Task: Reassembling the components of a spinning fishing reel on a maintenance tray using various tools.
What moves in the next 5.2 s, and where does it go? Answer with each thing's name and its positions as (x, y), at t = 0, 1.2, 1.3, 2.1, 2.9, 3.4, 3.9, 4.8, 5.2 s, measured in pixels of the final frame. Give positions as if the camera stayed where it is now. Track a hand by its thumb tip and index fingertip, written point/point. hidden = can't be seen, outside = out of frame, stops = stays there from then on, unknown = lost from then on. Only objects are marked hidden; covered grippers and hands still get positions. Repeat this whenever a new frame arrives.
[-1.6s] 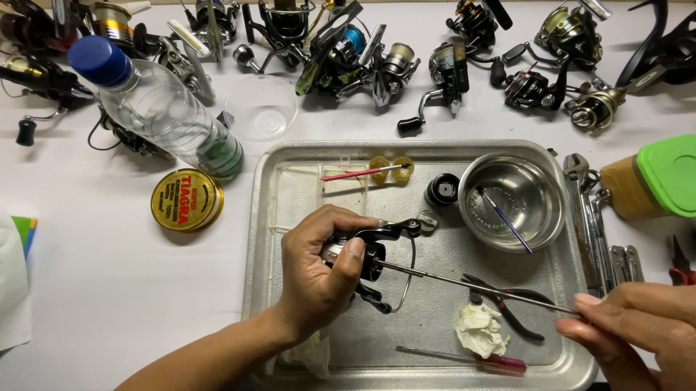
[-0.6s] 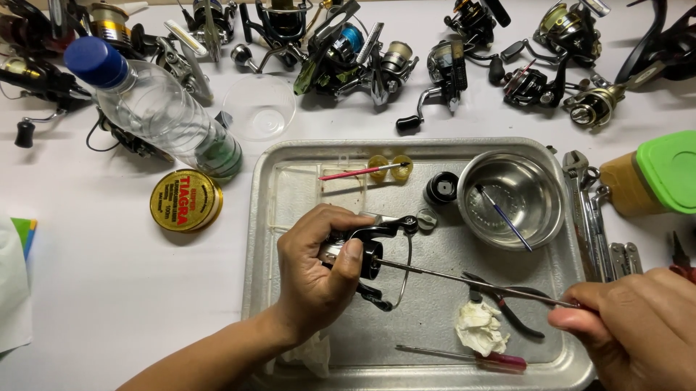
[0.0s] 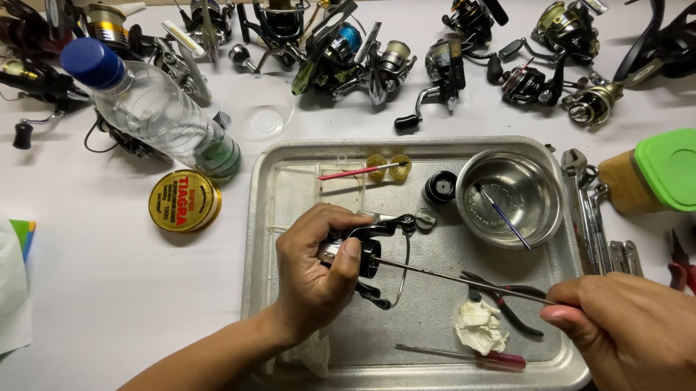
black and silver spinning reel body: (357, 256) (361, 264) (362, 265) (361, 263) (363, 270) (365, 272) (336, 225) (325, 218) (331, 221)
long red-handled screwdriver: (513, 293) (517, 294) (517, 296) (517, 296) (514, 309) (516, 311) (521, 293) (439, 306) (433, 306)
left hand: (354, 240)/(370, 227) (361, 248)/(377, 236) (362, 248)/(375, 234) (361, 246)/(374, 234) (366, 255)/(379, 238) (367, 258)/(380, 238) (317, 197)/(350, 207) (314, 189)/(358, 195) (324, 193)/(367, 203)
right hand: (549, 310)/(548, 306) (553, 317)/(549, 292) (557, 317)/(548, 298) (542, 319)/(545, 297) (542, 347)/(527, 301) (538, 318)/(516, 306) (560, 303)/(533, 287) (460, 311)/(458, 302) (454, 308)/(449, 299)

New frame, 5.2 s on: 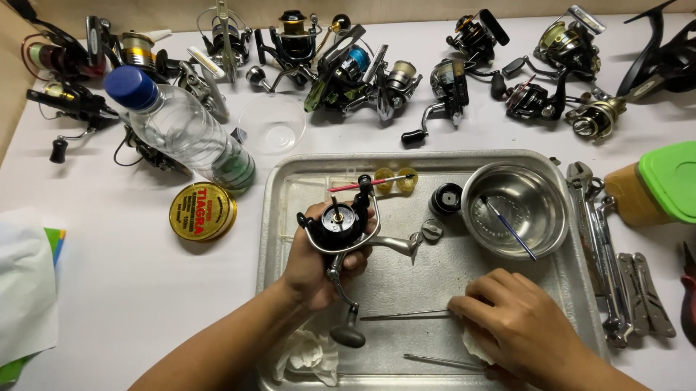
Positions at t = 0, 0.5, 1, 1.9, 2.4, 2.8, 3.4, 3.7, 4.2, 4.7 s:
black and silver spinning reel body: (340, 229) (352, 237) (408, 212) (442, 229) (434, 242) (429, 226) (420, 244) (420, 240) (422, 235) (424, 244)
left hand: (334, 203)/(375, 213) (352, 209)/(385, 223) (356, 209)/(395, 221) (371, 240)/(356, 236) (383, 283)/(370, 275) (375, 302)/(359, 296) (357, 254)/(346, 255) (378, 323)/(361, 314) (369, 299)/(348, 297) (343, 258)/(331, 238)
right hand: (461, 317)/(456, 308) (440, 292)/(422, 240) (461, 256)/(445, 270) (483, 281)/(470, 299) (475, 299)/(465, 314) (481, 294)/(462, 303) (462, 300)/(449, 313) (477, 281)/(459, 291) (478, 278)/(459, 288) (479, 286)/(462, 298)

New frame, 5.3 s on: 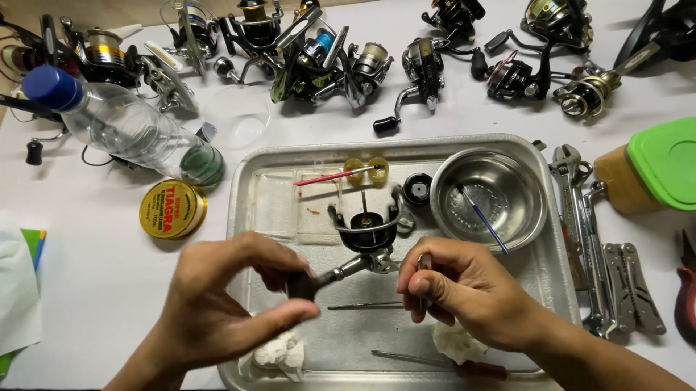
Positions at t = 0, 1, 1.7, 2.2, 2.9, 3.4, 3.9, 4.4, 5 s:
black and silver spinning reel body: (369, 239) (368, 243) (361, 254) (349, 268) (328, 230) (306, 182) (322, 204) (322, 282) (336, 281)
black reel spool: (418, 190) (418, 190) (418, 190) (418, 190) (418, 190) (418, 190) (412, 179) (437, 213) (411, 181)
left hand: (317, 310)/(302, 268) (285, 267)/(268, 231) (284, 278)/(275, 250) (287, 295)/(306, 281) (327, 244)/(352, 233) (311, 186)/(335, 176) (327, 227)/(335, 198) (322, 306)/(339, 263) (332, 310)/(349, 267)
right hand: (411, 280)/(406, 295) (414, 279)/(412, 297) (412, 286)/(412, 300) (410, 304)/(408, 315) (429, 268)/(412, 239) (412, 206)/(413, 165) (414, 184)/(409, 155) (452, 195)/(436, 181) (408, 195)/(399, 173)

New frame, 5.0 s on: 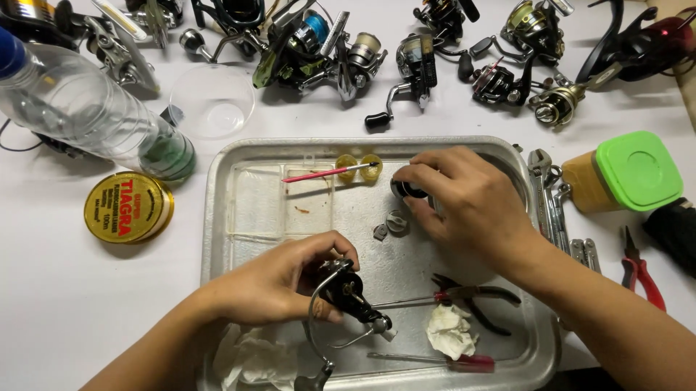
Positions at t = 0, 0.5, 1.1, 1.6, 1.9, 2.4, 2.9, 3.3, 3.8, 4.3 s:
black and silver spinning reel body: (341, 290) (333, 291) (333, 289) (334, 288) (335, 286) (363, 272) (386, 262) (384, 266) (385, 265) (382, 261)
small dark washer: hidden hidden hidden hidden (384, 223) (407, 251) (424, 255) (414, 261) (415, 263) (413, 256)
left hand: (340, 321)/(354, 273) (336, 327)/(352, 279) (336, 325)/(349, 276) (334, 324)/(349, 274) (337, 322)/(349, 271) (367, 303)/(380, 257) (394, 292)/(397, 252) (388, 294)/(391, 259) (387, 292)/(396, 259) (385, 287)/(389, 254)
right hand: (409, 197)/(403, 174) (402, 189)/(396, 164) (386, 223)/(389, 223) (385, 223)/(386, 224) (391, 229)/(395, 220) (410, 248)/(410, 256) (427, 250)/(425, 256) (416, 254)/(415, 260) (418, 258)/(417, 262) (420, 252)/(412, 251)

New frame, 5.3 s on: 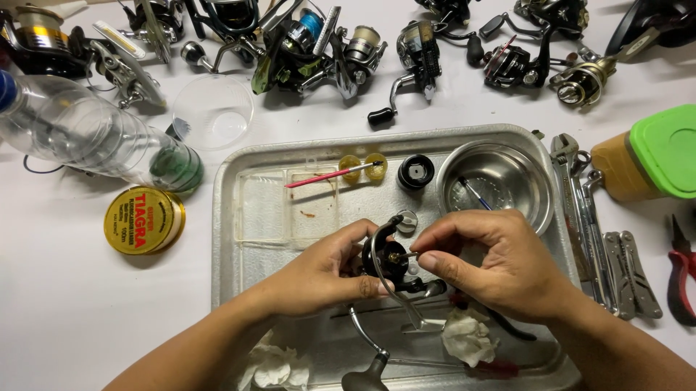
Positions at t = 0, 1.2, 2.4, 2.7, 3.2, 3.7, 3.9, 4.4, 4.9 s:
black and silver spinning reel body: (384, 261) (377, 255) (379, 257) (380, 259) (381, 261) (381, 266) (382, 266) (381, 265) (373, 245)
small dark washer: (412, 268) hidden (419, 254) (418, 253) (418, 260) (414, 268) (408, 270) hidden hidden
left hand: (388, 289)/(390, 256) (382, 282)/(375, 243) (385, 287)/(380, 247) (386, 288)/(382, 248) (386, 290)/(381, 249) (387, 297)/(383, 254) (388, 296)/(382, 253) (388, 296)/(382, 254) (378, 269)/(375, 232)
right hand: (422, 259)/(415, 250) (432, 255)/(420, 261) (424, 259)/(429, 256) (417, 266)/(429, 259) (411, 271)/(411, 256) (410, 277)/(406, 259) (408, 277)/(403, 260) (400, 277)/(405, 261) (433, 246)/(427, 224)

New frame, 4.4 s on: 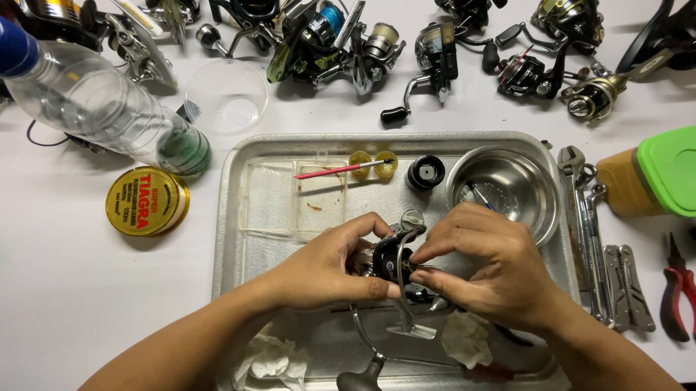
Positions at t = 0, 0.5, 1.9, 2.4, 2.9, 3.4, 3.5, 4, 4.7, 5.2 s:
black and silver spinning reel body: (389, 263) (383, 243) (381, 281) (383, 280) (383, 265) (371, 236) (360, 217) (338, 190) (373, 229) (381, 240)
small gray metal gear plate: hidden hidden hidden hidden (428, 249) (377, 293) (377, 293) (406, 278) (463, 247) (446, 256)
left hand: (396, 294)/(390, 252) (387, 267)/(384, 230) (385, 312)/(389, 266) (385, 310)/(387, 266) (385, 292)/(389, 250) (374, 258)/(379, 209) (364, 239)/(370, 189) (347, 208)/(334, 177) (384, 253)/(366, 208) (393, 271)/(379, 220)
right hand: (409, 276)/(416, 260) (445, 247)/(439, 225) (407, 231)/(399, 224) (411, 250)/(413, 242) (435, 259)/(447, 257) (433, 243)/(431, 237) (435, 248)/(430, 242) (384, 284)/(386, 286) (446, 273)/(471, 259) (429, 276)/(453, 262)

